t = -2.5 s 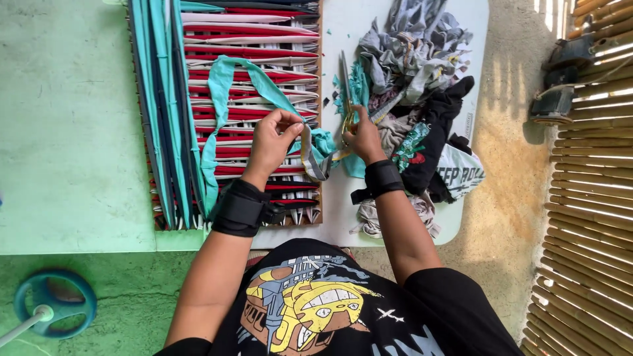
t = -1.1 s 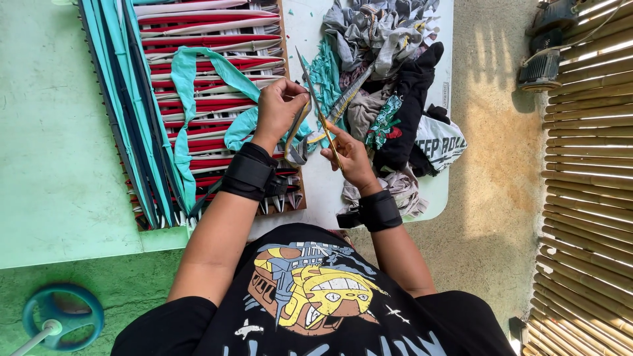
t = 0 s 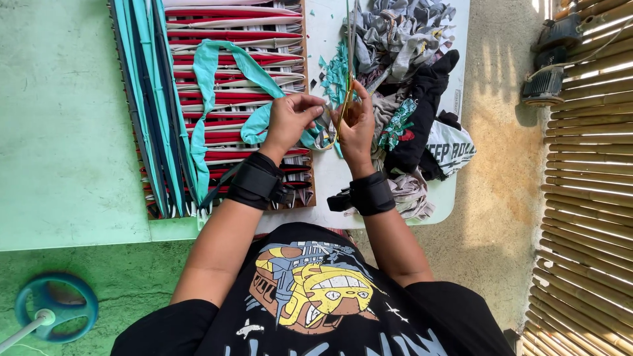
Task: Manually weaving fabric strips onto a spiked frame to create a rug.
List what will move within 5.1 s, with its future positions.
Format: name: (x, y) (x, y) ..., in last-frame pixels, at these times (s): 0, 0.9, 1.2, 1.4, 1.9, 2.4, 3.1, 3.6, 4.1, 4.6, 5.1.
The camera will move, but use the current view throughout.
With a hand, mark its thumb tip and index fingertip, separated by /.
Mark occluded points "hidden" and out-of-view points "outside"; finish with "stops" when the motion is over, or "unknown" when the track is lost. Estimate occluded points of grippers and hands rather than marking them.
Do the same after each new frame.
gold-handled scissors: (349, 81) (331, 116) (348, 99) (341, 84) (352, 73) stops
turquoise fabric strip: (237, 53) (237, 53) (237, 53) (237, 53) (237, 53) (237, 53) (237, 53) (237, 53) (239, 62) (233, 54) outside
gray fabric strip with yellow stripe: (321, 138) (322, 126) (313, 119) (302, 130) (302, 125) (302, 125) (302, 125) (302, 125) (289, 130) (313, 104) (313, 110)
left hand: (321, 108)/(323, 103) (316, 98)/(314, 96) (292, 119)/(284, 111) (264, 133)/(249, 128) (212, 142)/(188, 120) (210, 141)/(197, 115) (203, 134)/(197, 120) (201, 139)/(196, 122) (229, 135)/(225, 135) (223, 93)/(223, 89) outside
right hand: (329, 112)/(353, 83) (324, 153)/(334, 128) (338, 124)/(351, 99) (340, 109)/(346, 87) (343, 127)/(347, 120) (352, 160)/(346, 147) (359, 159)/(348, 145) (353, 166)/(347, 155) (317, 142)/(307, 139) (309, 116)/(321, 118) (301, 135)/(310, 132)

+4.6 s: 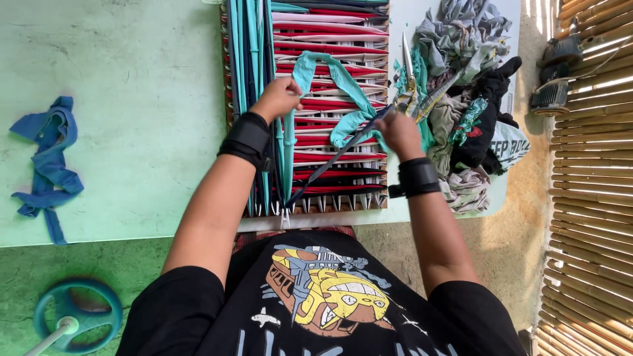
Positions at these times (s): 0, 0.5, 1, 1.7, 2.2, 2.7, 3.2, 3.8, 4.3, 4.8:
turquoise fabric strip: (326, 62) outside outside outside outside outside (260, 4) outside outside outside
gray fabric strip with yellow stripe: (391, 111) (385, 116) (343, 40) outside (347, 21) (334, 63) (333, 65) outside outside outside
left hand: (299, 98)/(299, 95) outside outside (295, 10)/(293, 10) outside outside (243, 2)/(243, 12) outside (290, 1)/(288, 12) outside
right hand: (376, 123)/(384, 126) (362, 140)/(368, 139) (329, 44)/(319, 57) outside (329, 62)/(339, 47) (379, 128)/(385, 125) (407, 127)/(416, 116) (279, 14)/(282, 20) outside (282, 8)/(285, 16)

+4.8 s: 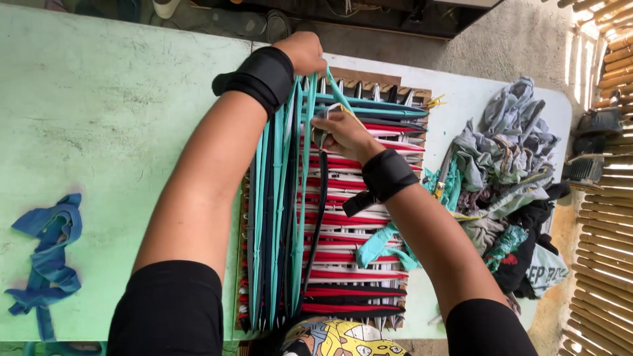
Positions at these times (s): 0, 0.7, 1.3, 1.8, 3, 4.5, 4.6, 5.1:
turquoise fabric strip: (330, 79) (318, 45) (323, 49) (314, 54) (336, 95) (335, 102) (336, 102) (340, 95)
gray fabric strip with yellow stripe: (338, 109) (316, 85) (319, 83) (356, 63) (388, 123) (343, 113) (350, 110) (338, 105)
gray clothespin: (291, 74) (291, 74) (291, 74) (291, 74) (291, 74) (318, 82) stops
left hand: (323, 69)/(314, 68) (305, 61)/(303, 65) (313, 71)/(301, 43) (313, 116)/(314, 94) (309, 118)/(314, 104) (320, 137)/(319, 114) (319, 137)/(319, 117) (321, 197)/(326, 171)
right hand: (313, 119)/(315, 126) (318, 57)/(318, 60) (316, 59)/(321, 64) (313, 59)/(320, 64) (317, 114)/(327, 120) (313, 64)/(331, 55) (336, 74)/(340, 58) (356, 100)/(356, 94)

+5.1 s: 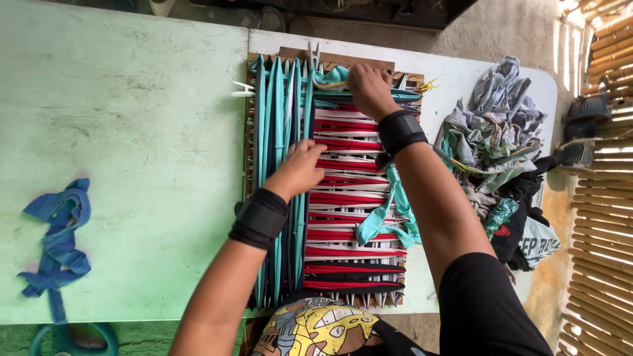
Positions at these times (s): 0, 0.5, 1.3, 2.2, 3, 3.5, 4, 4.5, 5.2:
turquoise fabric strip: (336, 76) (345, 81) (339, 205) (327, 241) (331, 297) (314, 266) (328, 262) (294, 269) (315, 268)
gray fabric strip with yellow stripe: (334, 86) (356, 105) (369, 216) (358, 258) (405, 285) (387, 277) (397, 262) (365, 272) (336, 302)
left hand: (319, 170)/(323, 146) (326, 227)/(332, 207) (346, 202)/(340, 210) (296, 236)/(304, 237) (310, 270)/(319, 269) (320, 271)/(311, 271) (321, 255)/(321, 256) (246, 275)/(249, 276) (312, 276)/(312, 279)
right hand: (352, 81)/(352, 76) (378, 120)/(379, 110) (340, 246)/(341, 227) (422, 262)/(422, 257) (346, 311)/(345, 292) (336, 308)/(327, 291) (344, 291)/(343, 270) (455, 256)/(456, 248) (319, 261)/(318, 259)

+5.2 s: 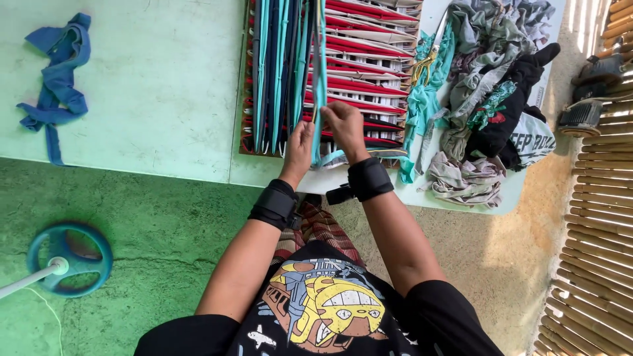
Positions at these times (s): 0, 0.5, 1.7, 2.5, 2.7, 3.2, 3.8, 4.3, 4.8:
turquoise fabric strip: (318, 124) (338, 115) (369, 152) stops
gray fabric strip with yellow stripe: (334, 158) (306, 120) (316, 146) (346, 158) (348, 159) (370, 156) (347, 151) stops
white clothespin: (297, 158) (297, 158) (297, 158) (297, 158) (297, 158) (297, 158) (297, 158) (312, 172) (317, 166)
left hand: (314, 125)/(313, 135) (301, 132)/(307, 138) (312, 175)/(312, 173) (312, 149)/(313, 145) (313, 147)/(313, 143) (311, 150)/(314, 151) stops
right hand: (323, 108)/(321, 110) (340, 137)/(335, 136) (312, 162)/(318, 165) (310, 170)/(313, 161) (322, 167)/(319, 160) (326, 143)/(325, 137) (305, 168)/(322, 173) (308, 183)/(323, 189) (306, 177)/(327, 184)

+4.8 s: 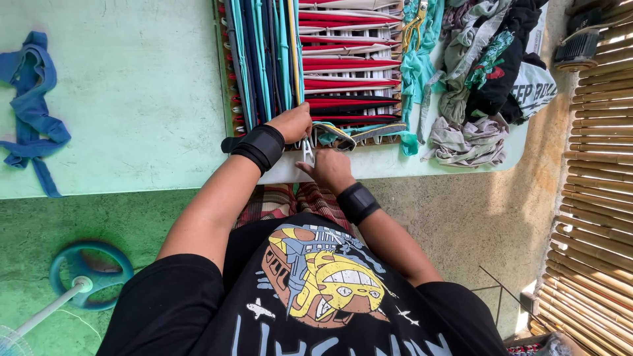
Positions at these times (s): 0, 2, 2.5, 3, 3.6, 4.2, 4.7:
turquoise fabric strip: (361, 131) outside outside outside outside outside outside
gray fabric strip with yellow stripe: (336, 133) outside outside outside outside outside outside
right hand: (298, 165)/(322, 167) (405, 15)/(409, 1) outside outside outside outside outside

